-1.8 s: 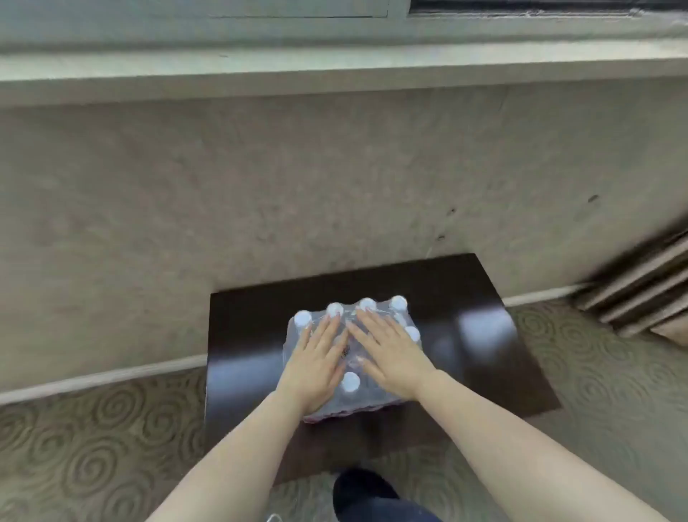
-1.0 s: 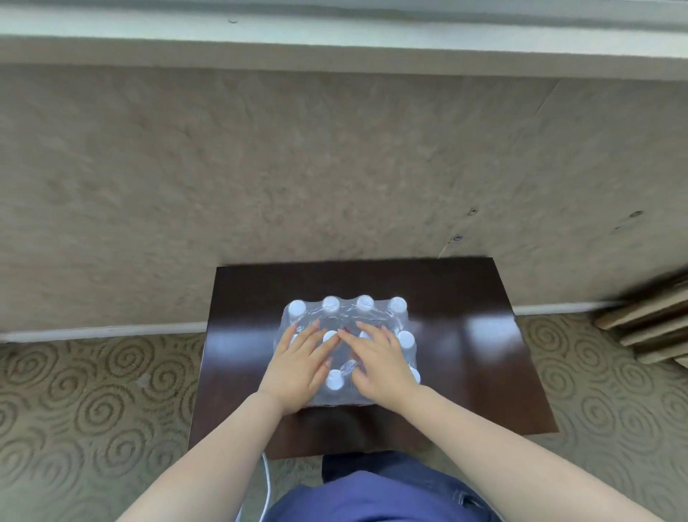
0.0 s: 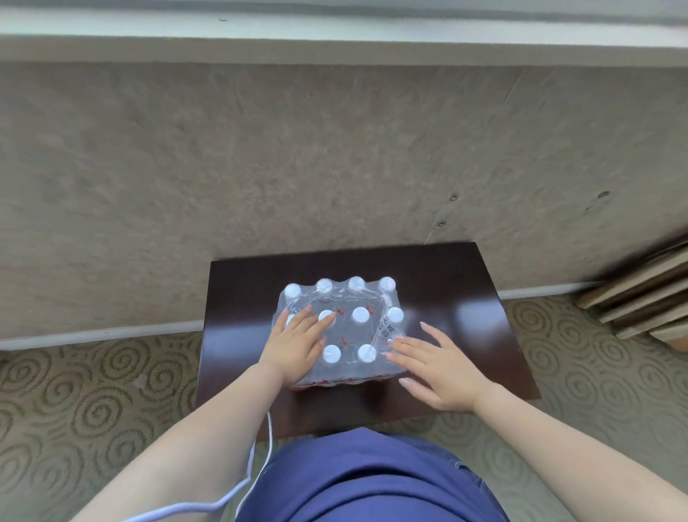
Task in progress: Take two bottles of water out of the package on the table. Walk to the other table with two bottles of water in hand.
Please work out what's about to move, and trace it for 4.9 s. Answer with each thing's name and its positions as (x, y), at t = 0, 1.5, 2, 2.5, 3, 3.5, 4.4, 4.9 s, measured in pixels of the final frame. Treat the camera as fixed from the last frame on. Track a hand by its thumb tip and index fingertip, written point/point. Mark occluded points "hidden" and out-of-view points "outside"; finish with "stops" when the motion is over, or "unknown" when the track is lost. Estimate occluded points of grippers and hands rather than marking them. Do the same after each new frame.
clear water bottle with white cap: (328, 321) (329, 325) (327, 316) (328, 287) (325, 281) (313, 275) (223, 295) (5, 418)
clear water bottle with white cap: (360, 320) (360, 320) (360, 320) (360, 320) (357, 322) (360, 315) (298, 276) (94, 330)
left hand: (322, 334)/(331, 309) (337, 326)/(327, 312) (339, 318)/(337, 299) (331, 246)/(333, 239) (324, 230)/(328, 228) (311, 218)/(317, 218) (188, 201)/(208, 217) outside
right hand: (404, 377)/(392, 356) (351, 336)/(351, 302) (350, 339)/(351, 299) (355, 333)/(353, 301) (364, 325)/(362, 312) (362, 308)/(360, 285) (271, 202)/(268, 208) outside

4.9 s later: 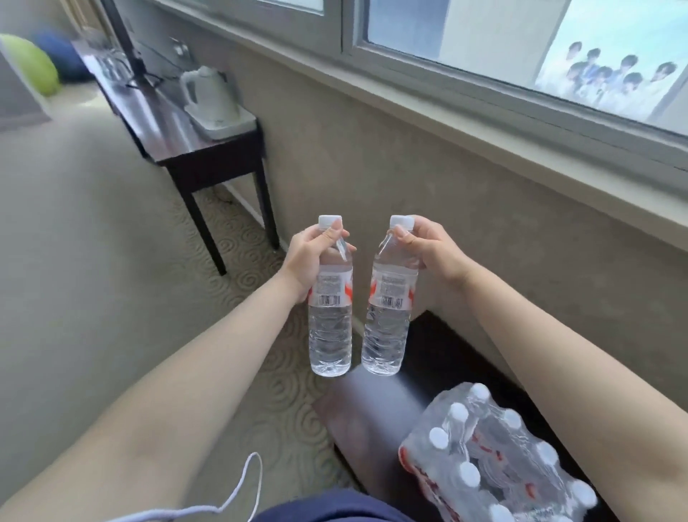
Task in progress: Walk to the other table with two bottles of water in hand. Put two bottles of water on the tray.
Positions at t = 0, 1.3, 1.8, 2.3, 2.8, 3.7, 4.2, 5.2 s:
clear water bottle with white cap: (330, 298) outside outside (12, 107) (43, 73) (142, 72) (168, 88) (172, 91)
clear water bottle with white cap: (391, 297) (32, 179) (26, 137) (47, 111) (69, 80) (148, 75) (171, 91) (179, 99)
left hand: (341, 223)/(347, 240) outside outside (11, 65)/(24, 78) (48, 37)/(55, 49) (150, 51)/(159, 63) (172, 79)/(184, 80) (163, 94)/(181, 88)
right hand: (393, 228)/(390, 236) (14, 126)/(13, 137) (9, 93)/(16, 104) (42, 75)/(51, 83) (75, 50)/(80, 55) (156, 55)/(163, 58) (176, 83)/(183, 82) (170, 101)/(194, 96)

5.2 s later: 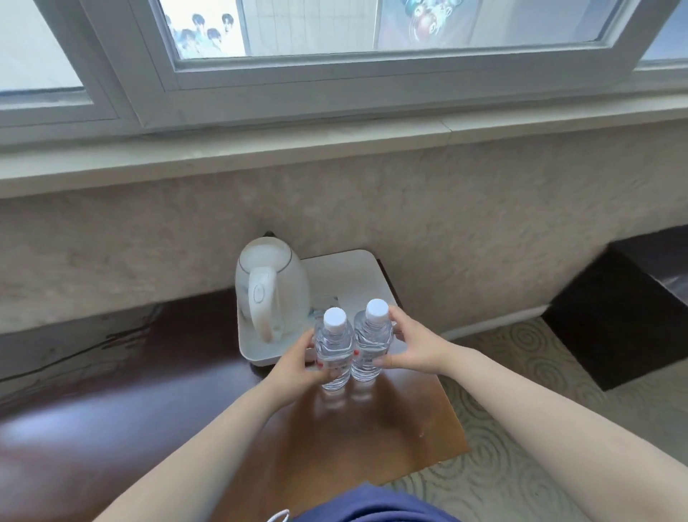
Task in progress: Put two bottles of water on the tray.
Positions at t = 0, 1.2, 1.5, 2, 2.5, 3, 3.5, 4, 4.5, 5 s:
clear water bottle with white cap: (334, 350) (339, 270) (335, 255) (329, 240) (332, 231) (330, 238) (334, 237) stops
clear water bottle with white cap: (371, 341) (372, 261) (363, 249) (358, 232) (359, 229) (359, 236) (360, 235) (355, 229) stops
left hand: (345, 373)/(332, 326) (348, 287)/(335, 257) (345, 270)/(331, 243) (340, 252)/(323, 227) (348, 221)/(320, 205) (336, 220)/(327, 212) (335, 221)/(335, 206) (331, 222)/(330, 200) (330, 241)/(329, 208) (332, 245)/(333, 207)
right hand: (372, 364)/(372, 309) (371, 280)/(370, 244) (365, 264)/(362, 233) (356, 247)/(359, 217) (356, 244)/(357, 209) (351, 236)/(359, 217) (351, 250)/(356, 223) (349, 245)/(358, 212) stops

